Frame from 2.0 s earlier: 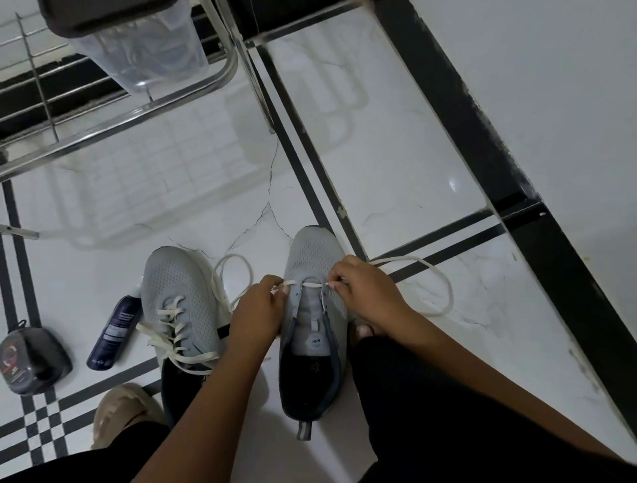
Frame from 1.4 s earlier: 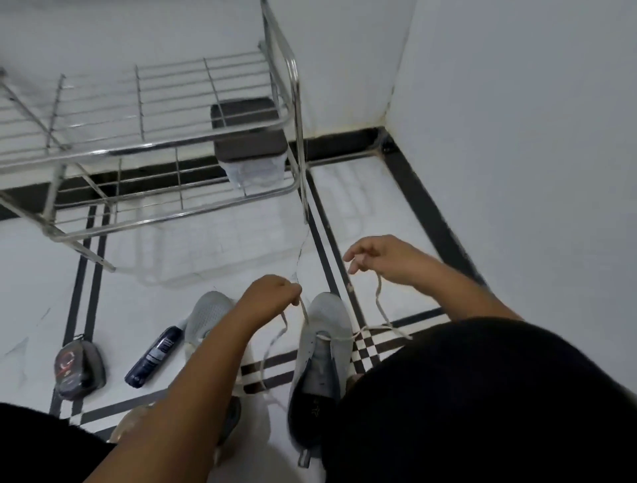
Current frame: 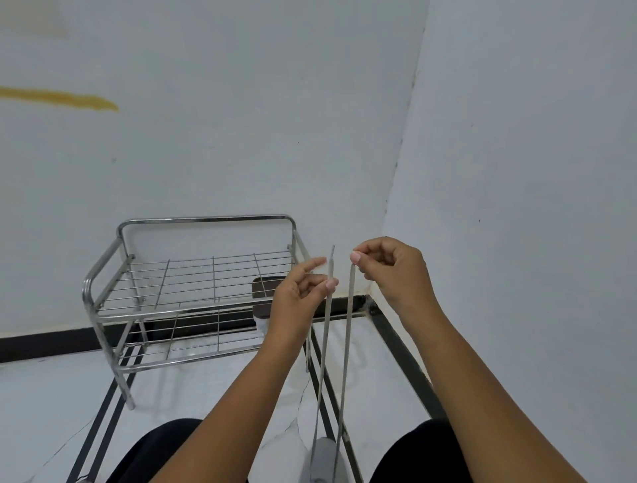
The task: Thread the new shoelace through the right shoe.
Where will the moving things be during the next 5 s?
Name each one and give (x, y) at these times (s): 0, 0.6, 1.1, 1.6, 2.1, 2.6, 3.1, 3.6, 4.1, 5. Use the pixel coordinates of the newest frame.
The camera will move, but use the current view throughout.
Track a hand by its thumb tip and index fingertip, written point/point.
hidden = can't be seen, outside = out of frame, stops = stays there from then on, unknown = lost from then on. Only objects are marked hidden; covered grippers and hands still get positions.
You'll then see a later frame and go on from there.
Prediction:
white shoelace: (335, 368) (340, 369) (337, 370) (337, 371) (340, 374) (340, 374) (340, 372) (340, 377) (322, 470) (318, 481)
left hand: (334, 282)/(327, 263) (348, 277)/(349, 273) (347, 272)/(349, 271) (346, 270)/(348, 270) (349, 274)/(352, 272) (352, 274)/(354, 272) (350, 273)/(352, 275) (342, 275)/(343, 275) (265, 440)/(267, 447) outside
right hand: (354, 254)/(355, 254) (353, 254)/(354, 252) (352, 256)/(352, 254) (350, 255)/(351, 253) (351, 255)/(350, 255) (351, 255)/(350, 254) (367, 237)/(354, 247) (348, 302)/(352, 306) (390, 390)/(390, 394) outside

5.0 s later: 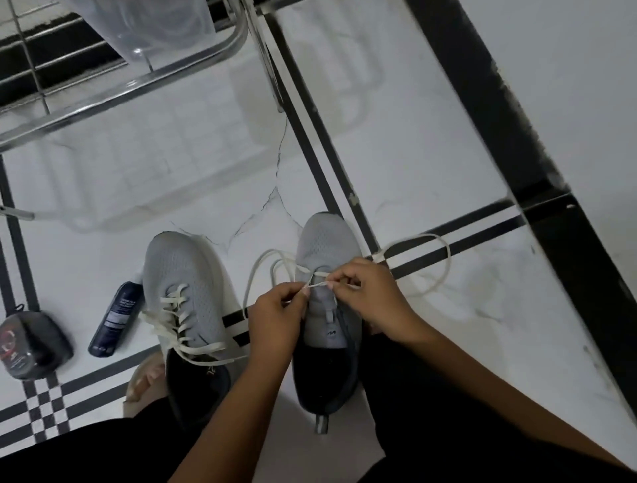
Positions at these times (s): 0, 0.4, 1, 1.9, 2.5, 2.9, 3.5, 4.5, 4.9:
white shoelace: (317, 275) (317, 275) (317, 276) (327, 275) (329, 275) (327, 275) (330, 273) (324, 273) (340, 266)
left hand: (306, 286)/(311, 285) (303, 285)/(308, 284) (305, 278)/(306, 286) (222, 264)/(235, 258) (288, 276)/(286, 284) (290, 253)/(280, 274) (311, 234)/(312, 238) (257, 280)/(258, 282) (350, 241)/(359, 250)
right hand: (329, 284)/(326, 283) (327, 283)/(326, 284) (316, 286)/(317, 277) (348, 294)/(362, 309) (349, 293)/(371, 309) (346, 293)/(365, 309) (344, 269)/(353, 287) (470, 199)/(455, 197) (367, 227)/(377, 228)

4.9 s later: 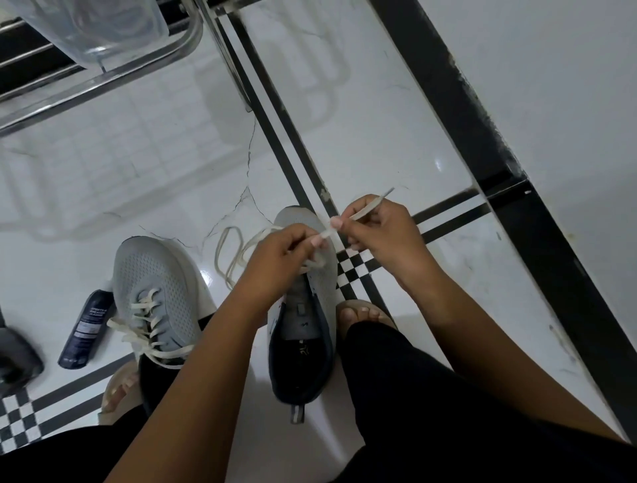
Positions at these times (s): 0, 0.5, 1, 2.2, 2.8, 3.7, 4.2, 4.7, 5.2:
white shoelace: (309, 261) (294, 267) (299, 267) (303, 268) (301, 269) (296, 252) (298, 257) (301, 257) (290, 260)
gray sneaker being laced: (302, 307) (302, 307) (302, 307) (310, 304) (308, 301) (301, 286) stops
left hand: (317, 236)/(327, 244) (248, 230)/(244, 236) (303, 248)/(308, 252) (309, 283)/(296, 260) (286, 284)/(272, 290) (273, 258)/(271, 263) (273, 264)/(269, 270) (295, 279)/(276, 283) (279, 272)/(281, 273)
right hand: (332, 220)/(342, 221) (325, 233)/(323, 234) (311, 250)/(314, 243) (319, 275)/(322, 275) (348, 231)/(350, 235) (315, 258)/(314, 260) (322, 265)/(323, 263) (363, 214)/(349, 202) (300, 265)/(293, 269)

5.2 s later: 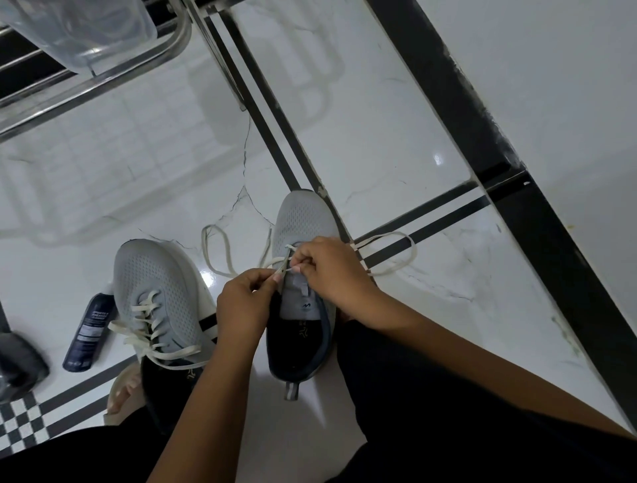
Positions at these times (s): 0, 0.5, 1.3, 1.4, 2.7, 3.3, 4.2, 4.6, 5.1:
white shoelace: (288, 259) (286, 256) (300, 230) (300, 230) (297, 234) (283, 246) (299, 237) (313, 232) (297, 233)
gray sneaker being laced: (303, 287) (300, 286) (301, 259) stops
left hand: (277, 270)/(279, 272) (267, 264)/(279, 266) (274, 248)/(271, 262) (268, 247)/(268, 260) (272, 235)/(263, 246) (297, 218)/(300, 214) (240, 220)/(226, 199) (304, 237)/(309, 241) (251, 226)/(229, 227)
right hand: (298, 263)/(291, 267) (294, 264)/(299, 253) (319, 255)/(327, 262) (318, 253)/(326, 257) (317, 249)/(324, 251) (290, 247)/(277, 239) (357, 236)/(341, 235) (342, 227)/(342, 228) (336, 224)/(330, 223)

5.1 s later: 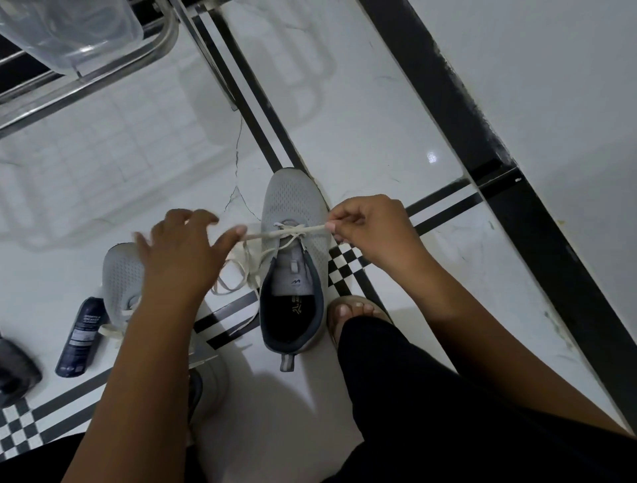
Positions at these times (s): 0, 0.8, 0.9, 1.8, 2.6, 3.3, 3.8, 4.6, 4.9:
left hand: (243, 227)/(222, 229) (290, 249)/(285, 247) (294, 253)/(288, 252) (295, 247)/(291, 243) (264, 264)/(222, 259) (263, 260)/(254, 269) (274, 243)/(274, 247) (268, 267)/(270, 261) (267, 267)/(272, 263)
right hand: (328, 224)/(322, 222) (307, 267)/(314, 259) (319, 263)/(316, 263) (313, 265)/(310, 256) (419, 230)/(407, 225) (408, 265)/(410, 270) (318, 246)/(316, 247) (302, 233)/(289, 234) (287, 252)/(282, 256)

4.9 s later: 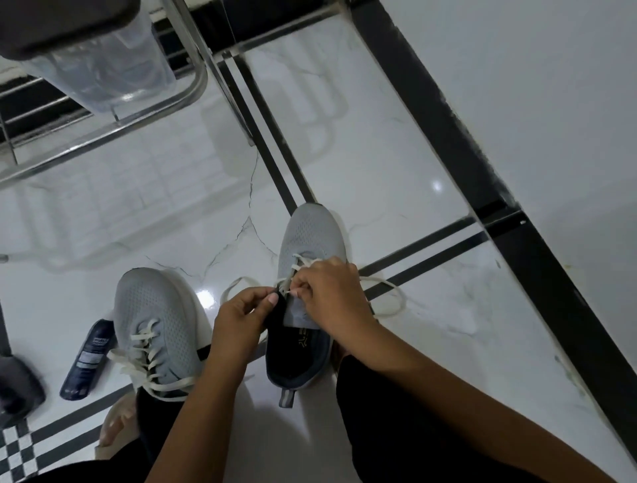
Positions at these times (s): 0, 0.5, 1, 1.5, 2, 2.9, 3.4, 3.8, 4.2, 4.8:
left hand: (274, 297)/(279, 293) (278, 295)/(281, 292) (260, 283)/(265, 289) (219, 257)/(228, 269) (164, 282)/(170, 289) (268, 272)/(266, 278) (266, 253)/(270, 274) (299, 235)/(306, 230) (238, 228)/(243, 224) (298, 256)/(317, 243)
right hand: (295, 283)/(290, 287) (290, 285)/(288, 285) (308, 303)/(325, 286) (319, 287)/(326, 293) (314, 287)/(321, 289) (314, 287)/(324, 291) (314, 288)/(326, 293) (311, 267)/(304, 254) (353, 261)/(346, 276) (326, 274)/(323, 270)

